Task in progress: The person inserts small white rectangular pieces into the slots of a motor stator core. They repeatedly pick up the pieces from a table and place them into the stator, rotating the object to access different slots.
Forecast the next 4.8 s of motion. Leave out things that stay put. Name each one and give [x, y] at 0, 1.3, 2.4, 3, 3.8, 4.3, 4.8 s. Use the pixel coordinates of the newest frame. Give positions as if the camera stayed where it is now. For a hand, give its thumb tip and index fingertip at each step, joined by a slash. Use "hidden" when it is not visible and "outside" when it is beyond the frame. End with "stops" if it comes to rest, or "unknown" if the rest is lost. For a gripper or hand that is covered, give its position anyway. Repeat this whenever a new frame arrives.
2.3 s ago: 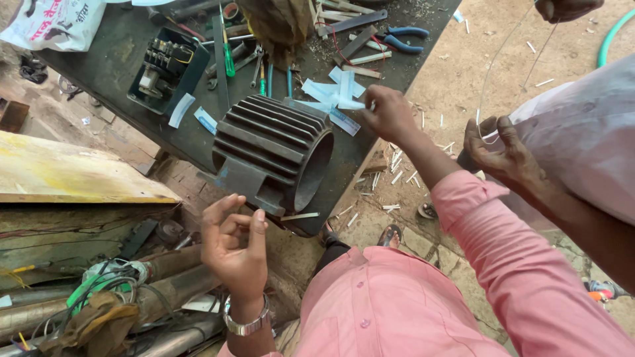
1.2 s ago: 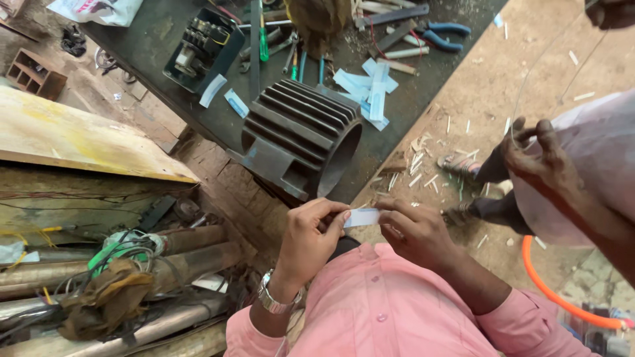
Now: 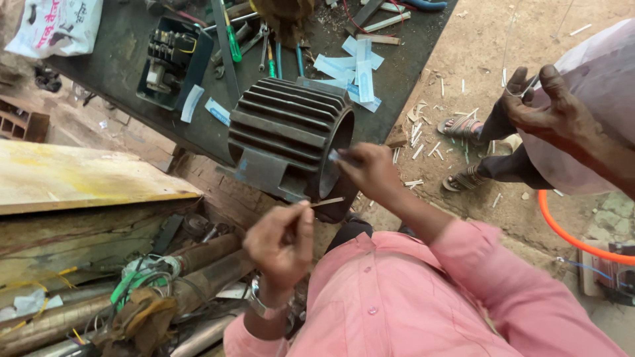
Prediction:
left hand: [309, 204]/[306, 198] [307, 144]/[303, 128] [312, 143]/[310, 128] [287, 128]/[284, 118] [296, 129]/[291, 123] [295, 142]/[291, 128] [292, 145]/[289, 131]
right hand: [337, 164]/[341, 156] [326, 159]/[328, 151] [330, 157]/[331, 144] [337, 159]/[340, 146] [332, 164]/[335, 156] [329, 171]/[333, 160] [327, 170]/[326, 161]

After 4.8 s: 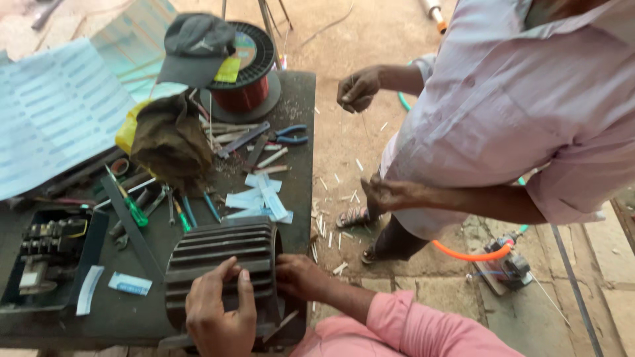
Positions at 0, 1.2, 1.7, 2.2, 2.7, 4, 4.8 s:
finned metal motor stator: [224, 283] [311, 274] [296, 277] [292, 281] [292, 279] stops
left hand: [241, 274]/[233, 263] [241, 285]/[240, 273] [216, 288]/[217, 277] [219, 286]/[220, 280] [216, 283]/[218, 279] [217, 298]/[219, 288] [211, 302]/[217, 287]
right hand: [273, 285]/[268, 277] [299, 305]/[297, 301] [334, 281]/[334, 278] [328, 282]/[328, 279] [328, 281]/[329, 278] [325, 285]/[327, 283] [330, 288]/[332, 285]

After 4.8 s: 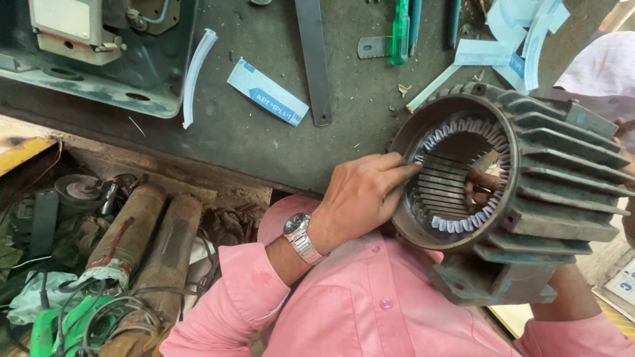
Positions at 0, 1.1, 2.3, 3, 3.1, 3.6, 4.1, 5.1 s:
finned metal motor stator: [508, 186] [500, 180] [502, 176] [503, 184] [506, 185] [498, 180] [498, 179] [507, 163]
left hand: [400, 184]/[418, 167] [415, 156]/[412, 157] [417, 169]/[417, 157] [417, 176]/[417, 164] [414, 168]/[413, 160] [412, 151]/[408, 155] [411, 153]/[409, 157] [409, 156]/[411, 139]
right hand: [483, 191]/[479, 185] [480, 186]/[476, 179] [477, 184]/[474, 177] [478, 184]/[474, 178] [478, 184]/[474, 177] [475, 182]/[472, 175] [474, 180]/[471, 173] [480, 165]/[476, 157]

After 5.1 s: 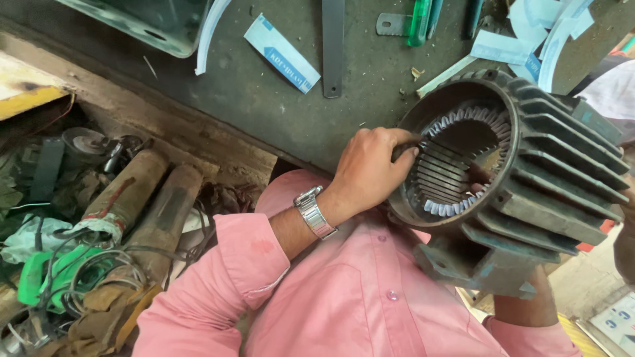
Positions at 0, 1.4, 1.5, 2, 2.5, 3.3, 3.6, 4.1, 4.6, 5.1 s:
finned metal motor stator: [506, 177] [464, 158] stops
white-blue insulation paper strip: [550, 58] outside outside [585, 229] [544, 245] [513, 265] [523, 268] [537, 262] [513, 252] hidden
left hand: [413, 150]/[417, 136] [576, 254]/[568, 233] [564, 236]/[553, 217] [524, 232]/[515, 223] [499, 238]/[493, 239] [469, 250]/[461, 250] [475, 250]/[469, 249] [474, 239]/[470, 236] [465, 228]/[462, 217] [449, 245]/[446, 220]
right hand: [479, 178]/[477, 170] [631, 167]/[632, 157] [606, 197]/[602, 188] [556, 201]/[551, 191] [533, 198]/[530, 188] [451, 142]/[447, 126] [459, 144]/[456, 121] [520, 237]/[525, 223] [497, 243]/[496, 228] [479, 165]/[485, 155]

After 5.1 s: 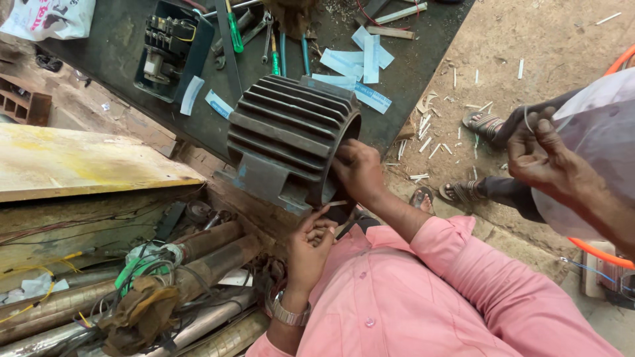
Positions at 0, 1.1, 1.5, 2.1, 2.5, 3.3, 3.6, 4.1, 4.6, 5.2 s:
finned metal motor stator: [293, 142] [293, 142] [293, 142] [293, 142] [293, 142] [293, 142] [293, 142] [294, 137] [345, 183] [330, 169]
left hand: [333, 228]/[329, 206] [321, 230]/[318, 216] [324, 235]/[315, 210] [324, 231]/[313, 208] [320, 231]/[311, 210] [315, 234]/[310, 211] [316, 233]/[310, 212] [239, 157]/[237, 151] [292, 157]/[297, 150] [282, 142]/[289, 139]
right hand: [333, 157]/[336, 150] [337, 170]/[333, 147] [338, 173]/[334, 155] [334, 167]/[329, 154] [333, 164]/[330, 152] [341, 155]/[341, 147] [333, 152]/[333, 144] [346, 151]/[340, 140] [375, 183]/[380, 171] [378, 184]/[384, 174]

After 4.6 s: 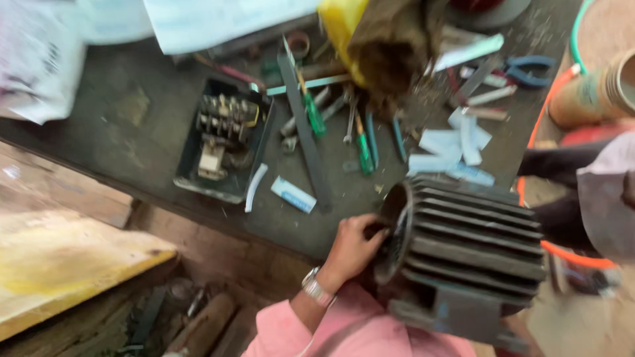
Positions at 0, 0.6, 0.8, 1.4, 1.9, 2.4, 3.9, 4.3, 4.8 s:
finned metal motor stator: [461, 256] [457, 247] [458, 250] [458, 250] [461, 245] [462, 246] [463, 238] [467, 241] [463, 243]
left hand: [385, 231]/[385, 221] [378, 218]/[382, 213] [382, 218]/[383, 214] [387, 218]/[386, 216] [393, 216]/[384, 217] [387, 217]/[390, 211] [383, 220]/[382, 212] [379, 227]/[378, 208] [373, 223]/[376, 208]
right hand: [451, 238]/[451, 225] [470, 244]/[471, 232] [472, 243]/[473, 232] [474, 241]/[475, 231] [473, 236]/[474, 229] [473, 236]/[474, 230] [473, 219]/[473, 217] [484, 237]/[483, 236] [486, 242]/[484, 243]

